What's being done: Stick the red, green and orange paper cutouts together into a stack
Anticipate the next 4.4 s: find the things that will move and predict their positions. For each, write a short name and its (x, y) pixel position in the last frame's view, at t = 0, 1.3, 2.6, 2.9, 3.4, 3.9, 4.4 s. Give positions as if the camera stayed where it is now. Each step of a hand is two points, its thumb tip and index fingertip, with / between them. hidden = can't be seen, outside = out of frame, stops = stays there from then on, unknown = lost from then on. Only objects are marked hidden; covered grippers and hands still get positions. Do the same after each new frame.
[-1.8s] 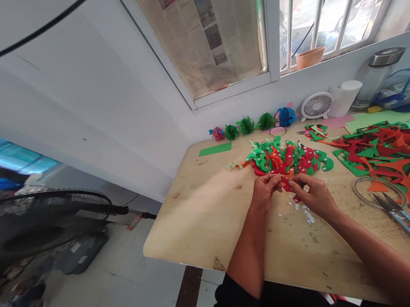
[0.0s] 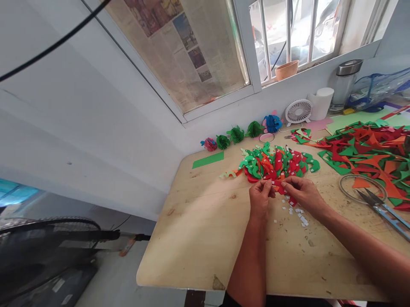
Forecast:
left hand: (271, 180)/(273, 187) (278, 186)/(281, 182) (276, 185)/(278, 182) stops

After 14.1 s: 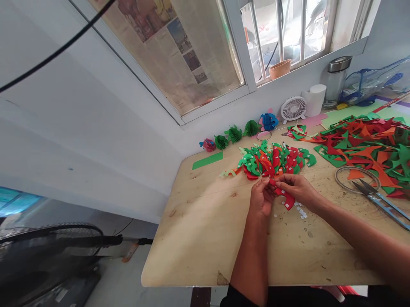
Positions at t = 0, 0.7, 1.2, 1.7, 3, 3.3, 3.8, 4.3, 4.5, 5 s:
left hand: (271, 179)/(271, 183) (274, 177)/(277, 183) (278, 179)/(276, 182) (276, 179)/(274, 180) (272, 177)/(274, 180) (276, 180)/(278, 180) (279, 181)/(282, 180) stops
right hand: (274, 183)/(274, 186) (279, 176)/(281, 179) (281, 174)/(278, 177) (280, 180)/(278, 181) (283, 178)/(281, 178) (279, 181)/(279, 184) (282, 180)/(284, 186) (283, 181)/(282, 185) (282, 179)/(282, 185) (282, 180)/(286, 184)

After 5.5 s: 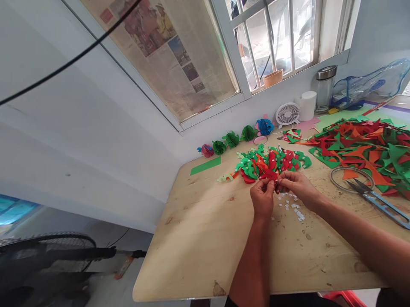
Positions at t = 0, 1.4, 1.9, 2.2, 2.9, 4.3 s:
right hand: (277, 183)/(279, 185) (279, 183)/(279, 184) (282, 179)/(282, 181) (284, 176)/(282, 177) (282, 176)/(279, 180) (279, 177)/(281, 179)

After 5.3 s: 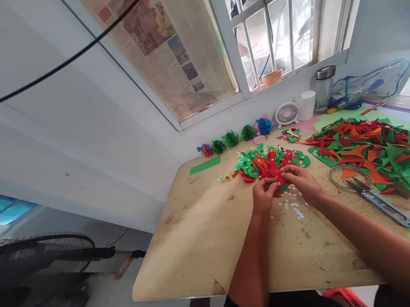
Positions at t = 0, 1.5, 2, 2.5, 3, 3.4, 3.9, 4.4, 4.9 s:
right hand: (280, 175)/(281, 175) (277, 175)/(283, 181) (277, 173)/(281, 180) (277, 173)/(280, 177) (277, 173)/(280, 178) (277, 173)/(282, 179) (278, 173)/(281, 179) (276, 174)/(281, 182) (275, 175)/(287, 183)

